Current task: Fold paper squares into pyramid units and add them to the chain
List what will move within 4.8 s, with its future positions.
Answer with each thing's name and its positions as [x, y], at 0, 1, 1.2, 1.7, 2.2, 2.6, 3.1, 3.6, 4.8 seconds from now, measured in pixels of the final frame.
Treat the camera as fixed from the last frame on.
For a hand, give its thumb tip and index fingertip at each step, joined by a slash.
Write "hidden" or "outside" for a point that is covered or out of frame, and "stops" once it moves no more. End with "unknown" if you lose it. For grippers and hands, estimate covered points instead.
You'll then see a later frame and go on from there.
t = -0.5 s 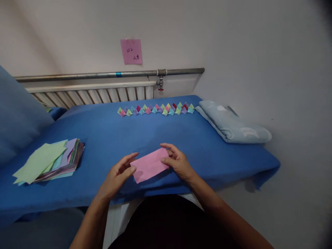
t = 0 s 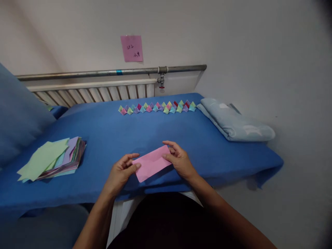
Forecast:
pink folded paper sheet: [153, 163] [153, 153] [153, 154] [155, 164] stops
left hand: [141, 163]/[140, 156] [135, 156]/[131, 151] [143, 159]/[142, 152] [158, 176]/[161, 175] [159, 176]/[161, 174] [158, 171]/[157, 173] [156, 174]/[158, 173] [157, 169]/[155, 172] [157, 169]/[155, 172]
right hand: [162, 155]/[162, 143] [165, 151]/[165, 143] [165, 156]/[159, 155] [168, 175]/[162, 174] [173, 171]/[169, 171] [173, 171]/[171, 173] [175, 175]/[172, 174] [174, 171]/[174, 175] [173, 170]/[175, 175]

